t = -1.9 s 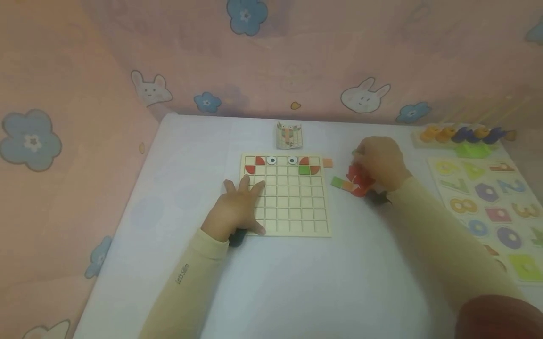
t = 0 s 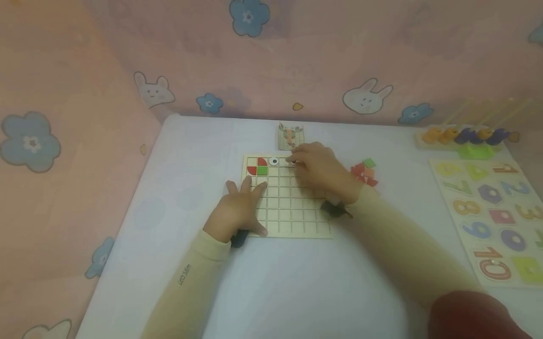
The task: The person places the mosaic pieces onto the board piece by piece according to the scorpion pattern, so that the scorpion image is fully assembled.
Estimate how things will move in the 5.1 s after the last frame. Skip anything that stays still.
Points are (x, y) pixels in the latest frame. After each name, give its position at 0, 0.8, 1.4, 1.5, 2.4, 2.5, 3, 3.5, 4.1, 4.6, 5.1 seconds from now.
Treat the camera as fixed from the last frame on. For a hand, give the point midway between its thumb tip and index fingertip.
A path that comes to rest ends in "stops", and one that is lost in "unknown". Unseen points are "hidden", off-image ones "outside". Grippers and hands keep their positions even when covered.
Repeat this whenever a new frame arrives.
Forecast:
red quarter-circle tile: hidden (354, 172) (352, 171) (351, 170) (343, 165) (342, 165) (339, 165) (298, 171) (294, 172) stops
right hand: (299, 164) (363, 174) (358, 178) (359, 177) (352, 171) (350, 172) (351, 174) (309, 176) (299, 177) (303, 178) (328, 164)

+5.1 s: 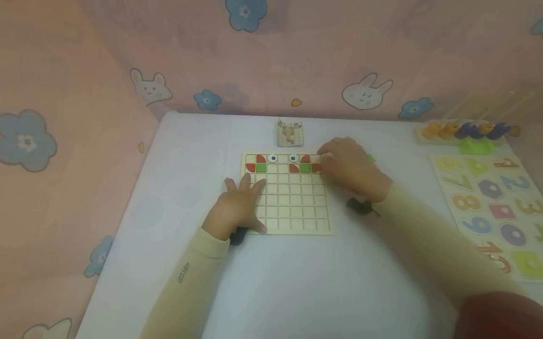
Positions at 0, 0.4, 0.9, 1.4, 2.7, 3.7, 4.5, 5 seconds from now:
green square tile: (372, 158) (368, 158) (377, 157) (354, 147) (293, 178) stops
green square tile: (338, 179) (338, 179) (338, 179) (338, 179) hidden (337, 179) (302, 170) (273, 177)
right hand: (328, 160) (378, 156) (387, 166) (354, 160) (305, 183) (346, 184) (309, 178) (282, 182)

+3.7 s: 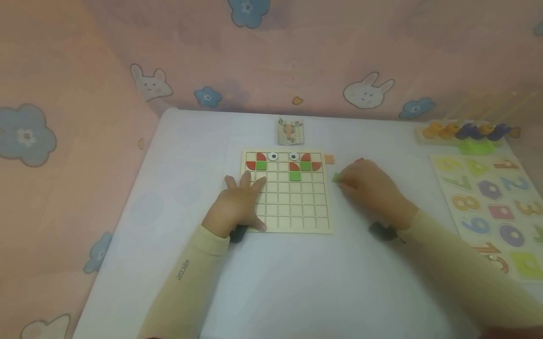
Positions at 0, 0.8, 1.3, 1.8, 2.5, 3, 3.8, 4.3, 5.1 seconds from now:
green square tile: (337, 178) (302, 168) (273, 175) stops
red quarter-circle tile: (360, 160) (360, 160) (360, 160) (360, 160) (360, 160) (358, 160) (355, 160) (353, 158) (345, 154)
right hand: (346, 183) (309, 176) (282, 180) (282, 180) (287, 170) unknown

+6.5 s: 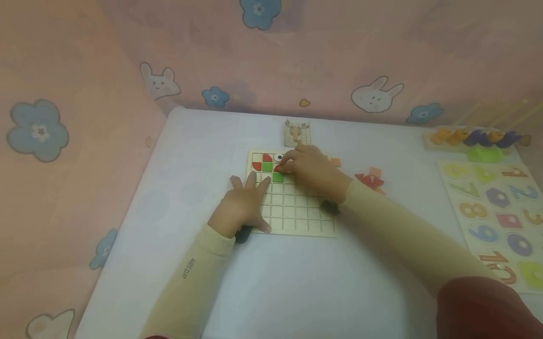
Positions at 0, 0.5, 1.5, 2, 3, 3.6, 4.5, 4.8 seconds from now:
orange square tile: (335, 162) (335, 162) (334, 162) (334, 162) (289, 167) stops
right hand: (289, 174) (293, 173) (347, 166) (346, 166) (297, 173) (306, 166) (370, 182) (370, 182)

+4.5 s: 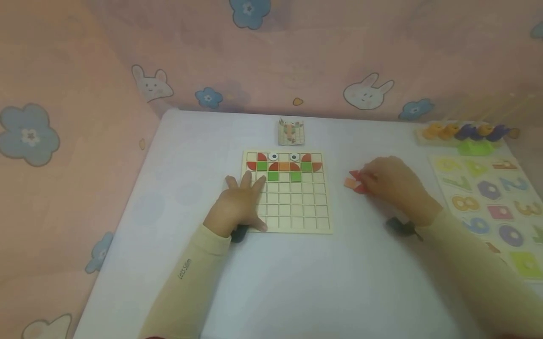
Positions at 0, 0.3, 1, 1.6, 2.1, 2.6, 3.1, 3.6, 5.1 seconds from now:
red quarter-circle tile: (360, 176) (360, 176) (359, 174) (359, 172) (360, 171) (360, 173) (359, 173) (345, 171) (295, 186)
right hand: (365, 178) (365, 178) (360, 178) (362, 173) (366, 174) (363, 174) (363, 175) (350, 177) (305, 187)

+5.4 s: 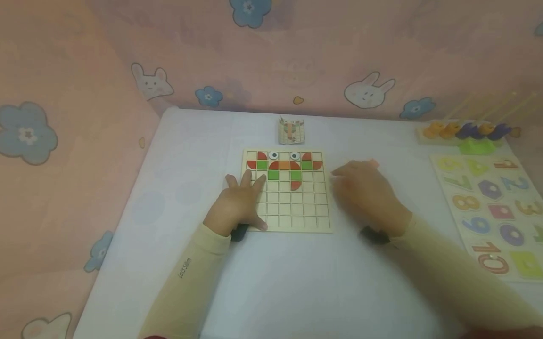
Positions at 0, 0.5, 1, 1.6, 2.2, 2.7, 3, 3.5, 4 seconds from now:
red quarter-circle tile: (359, 189) (359, 190) (360, 191) (357, 191) (282, 184) (276, 186) stops
right hand: (341, 180) (366, 193) (370, 197) (364, 195) (291, 190) (285, 191) (283, 190) (284, 190) (321, 185)

